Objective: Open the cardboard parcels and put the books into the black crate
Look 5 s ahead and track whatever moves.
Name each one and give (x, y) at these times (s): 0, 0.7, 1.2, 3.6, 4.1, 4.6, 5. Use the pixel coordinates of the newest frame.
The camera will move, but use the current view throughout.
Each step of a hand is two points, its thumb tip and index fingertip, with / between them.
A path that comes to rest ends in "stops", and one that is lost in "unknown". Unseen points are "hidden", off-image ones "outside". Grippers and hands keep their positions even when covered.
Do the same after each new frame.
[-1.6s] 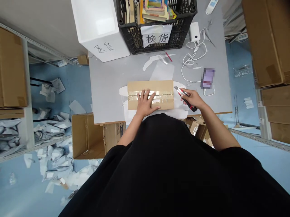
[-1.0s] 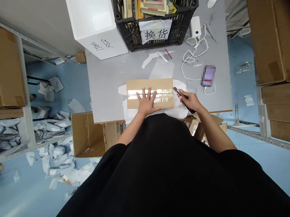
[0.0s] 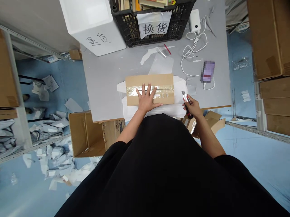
red and black utility knife: (187, 104) (176, 99) (171, 104) (171, 104) (171, 104) (174, 96) (177, 100)
left hand: (164, 105)/(157, 88) (144, 96)/(139, 87) (127, 74)/(129, 78) (128, 71)/(133, 75) (125, 105)/(126, 103) unknown
right hand: (183, 101)/(185, 96) (178, 100)/(179, 98) (178, 101)/(172, 100) (169, 101)/(167, 100) (166, 76)/(167, 79) (177, 94)/(176, 93) (177, 104)/(178, 101)

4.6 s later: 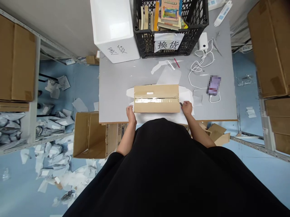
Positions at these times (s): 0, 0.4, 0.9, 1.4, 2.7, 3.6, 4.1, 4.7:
red and black utility knife: (182, 105) (184, 109) (196, 105) (194, 106) (191, 123) (182, 110) hidden hidden
right hand: (183, 103)/(182, 102) (183, 113)/(184, 110) (186, 102)/(185, 96) (184, 103)/(183, 96) (184, 118)/(181, 110) (181, 111)/(182, 110) (165, 110)/(167, 99) (162, 111)/(168, 101)

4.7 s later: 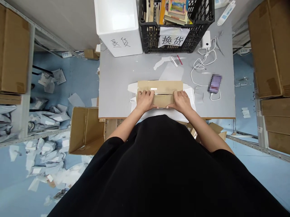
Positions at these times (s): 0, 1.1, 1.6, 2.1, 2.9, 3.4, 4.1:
small cardboard box: (160, 94) (160, 96) (161, 103) (159, 100) (160, 92) (159, 87) (157, 96)
left hand: (159, 107)/(153, 95) (152, 110)/(150, 102) (144, 105)/(142, 98) (143, 84)/(142, 80) (142, 79)/(144, 79) (154, 93)/(150, 81) (133, 96)/(134, 94)
right hand: (165, 106)/(172, 96) (169, 112)/(170, 102) (177, 108)/(178, 99) (179, 82)/(180, 81) (180, 76)/(179, 80) (166, 96)/(167, 84) (181, 94)/(184, 91)

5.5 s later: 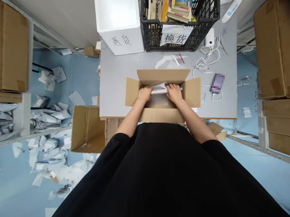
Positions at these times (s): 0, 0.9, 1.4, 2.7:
dark illustrated paperback book: (160, 91) (160, 74) (159, 49) (161, 132)
white foam wrapping sleeve: (159, 89) (159, 70) (157, 41) (150, 133)
left hand: (150, 95)/(153, 91) (148, 78)/(152, 74) (143, 55)/(144, 46) (145, 132)/(144, 126)
right hand: (166, 93)/(165, 88) (168, 75)/(166, 71) (172, 50)/(171, 47) (170, 127)/(176, 118)

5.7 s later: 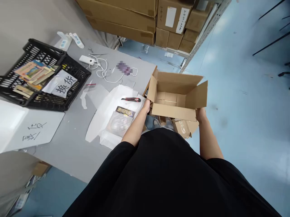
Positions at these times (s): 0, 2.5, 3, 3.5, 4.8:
dark illustrated paperback book: (121, 121) (116, 122) (104, 122) (108, 120) (105, 121)
white foam wrapping sleeve: (117, 127) (115, 129) (109, 126) (113, 122) hidden
left hand: (151, 95)/(154, 95) (115, 128)/(113, 128) (106, 126)/(106, 127) (114, 125)/(111, 128) (107, 126)/(108, 126)
right hand: (202, 102)/(195, 101) (120, 111)/(119, 112) (115, 119)/(117, 115) (118, 115)/(118, 112) (116, 119)/(116, 118)

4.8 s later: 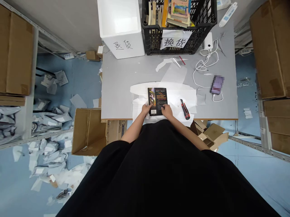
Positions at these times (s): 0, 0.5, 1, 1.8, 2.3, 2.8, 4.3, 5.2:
dark illustrated paperback book: (158, 101) (156, 102) (156, 102) (166, 96) (160, 104) (161, 104) (165, 104) (164, 101)
left hand: (153, 104)/(152, 104) (150, 108)/(150, 105) (156, 111)/(156, 105) (160, 99)/(158, 95) (154, 105)/(153, 103) (152, 105)/(153, 103) stops
right hand: (163, 108)/(163, 107) (165, 110)/(166, 109) (163, 108)/(166, 108) (160, 108)/(158, 106) (169, 112)/(170, 110) (169, 110)/(169, 111) (177, 99)/(172, 102) (170, 104)/(171, 103)

